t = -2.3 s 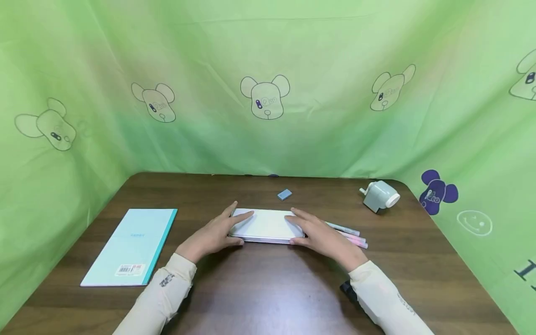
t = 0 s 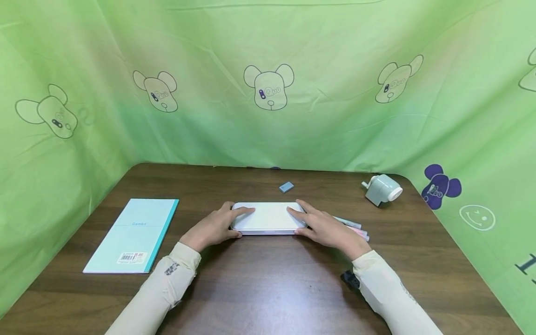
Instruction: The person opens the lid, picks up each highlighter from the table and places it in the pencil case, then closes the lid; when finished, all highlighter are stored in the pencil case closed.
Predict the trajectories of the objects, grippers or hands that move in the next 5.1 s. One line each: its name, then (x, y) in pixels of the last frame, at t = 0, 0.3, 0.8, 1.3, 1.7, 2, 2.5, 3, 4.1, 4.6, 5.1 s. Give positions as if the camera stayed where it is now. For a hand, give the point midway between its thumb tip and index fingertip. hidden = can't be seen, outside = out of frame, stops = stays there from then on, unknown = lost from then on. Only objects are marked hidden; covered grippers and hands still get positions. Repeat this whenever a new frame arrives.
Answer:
left hand: (250, 223) (249, 224) (250, 223) (250, 223) (250, 224) (250, 224) (250, 223) (250, 222) (243, 214) (240, 207) (242, 208)
right hand: (296, 220) (296, 220) (296, 220) (296, 221) (295, 220) (296, 220) (297, 220) (296, 217) (303, 194) (306, 190) (306, 188)

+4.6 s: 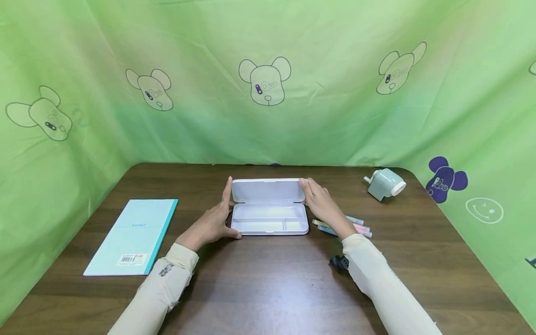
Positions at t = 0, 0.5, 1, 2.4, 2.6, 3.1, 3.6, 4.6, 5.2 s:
green highlighter: (352, 220) (352, 220) (352, 220) (339, 216) (339, 215) (321, 205) (265, 206) (254, 214) (254, 214)
right hand: (306, 187) (306, 185) (304, 184) (365, 221) (365, 220) (341, 208) (292, 207) (287, 204) (342, 205)

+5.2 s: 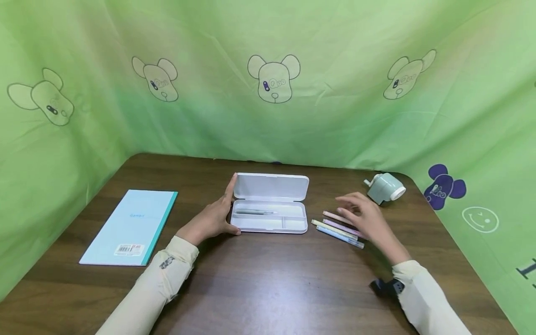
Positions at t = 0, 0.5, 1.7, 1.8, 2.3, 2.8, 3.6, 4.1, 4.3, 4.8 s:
pink highlighter: (343, 220) (346, 220) (330, 208) (325, 207) (292, 205) (266, 206) (256, 213) stops
right hand: (342, 206) (367, 222) (349, 214) (343, 212) (310, 208) (286, 210) (273, 210) (289, 207) (305, 207) (354, 221)

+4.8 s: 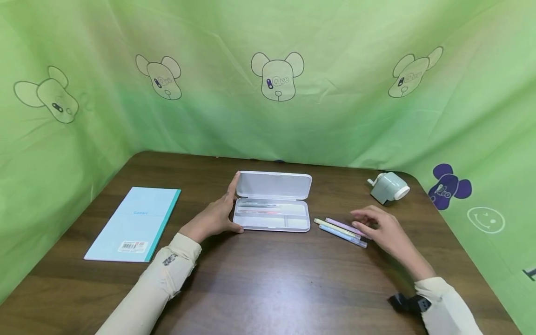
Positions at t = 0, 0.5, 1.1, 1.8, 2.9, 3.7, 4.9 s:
purple highlighter: (347, 227) (351, 229) (348, 220) (308, 208) (261, 207) stops
right hand: (357, 221) (369, 234) (365, 226) (327, 212) (276, 205) (354, 221) (361, 232)

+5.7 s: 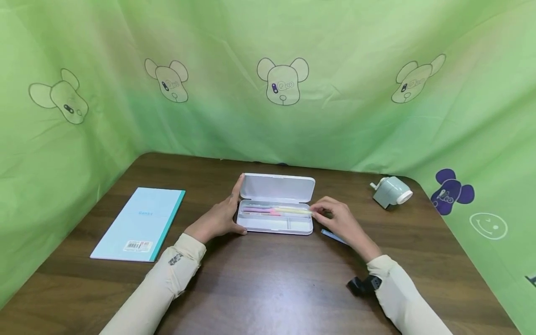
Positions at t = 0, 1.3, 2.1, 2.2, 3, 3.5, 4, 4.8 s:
yellow highlighter: (292, 210) (262, 211) (262, 211) (262, 211) (262, 211) (262, 211) hidden hidden
blue highlighter: (338, 238) hidden (345, 240) (345, 240) (331, 216) (284, 206) (265, 209) (263, 212)
right hand: (315, 213) (305, 209) (367, 246) (367, 248) (348, 223) (303, 211) (284, 210) (316, 181)

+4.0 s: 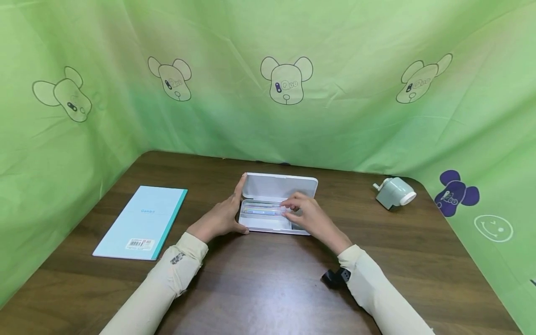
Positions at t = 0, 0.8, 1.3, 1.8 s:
left hand: (251, 203) (251, 202) (251, 213) (260, 211)
right hand: (287, 210) (319, 181) (317, 194) (316, 211)

